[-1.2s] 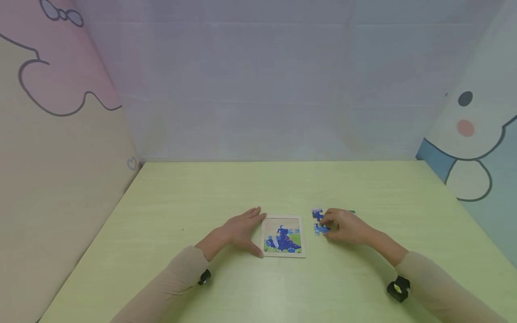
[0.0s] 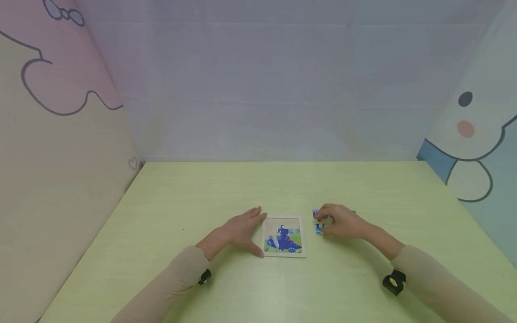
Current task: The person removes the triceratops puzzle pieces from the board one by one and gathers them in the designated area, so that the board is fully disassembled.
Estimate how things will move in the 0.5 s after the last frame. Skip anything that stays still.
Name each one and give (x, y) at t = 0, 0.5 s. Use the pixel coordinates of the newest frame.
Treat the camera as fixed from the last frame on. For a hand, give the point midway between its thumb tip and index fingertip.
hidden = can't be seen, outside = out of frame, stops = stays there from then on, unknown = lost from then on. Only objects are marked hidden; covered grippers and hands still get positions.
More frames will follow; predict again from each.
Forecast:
right hand: (316, 226) (289, 229)

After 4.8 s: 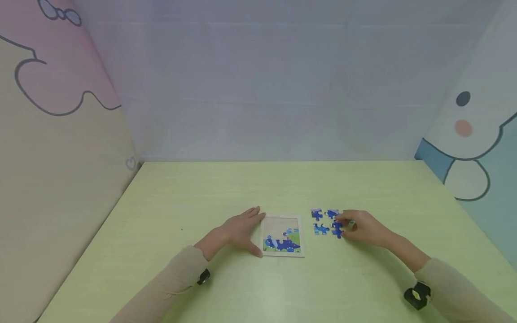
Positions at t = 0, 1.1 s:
right hand: (338, 228) (317, 223)

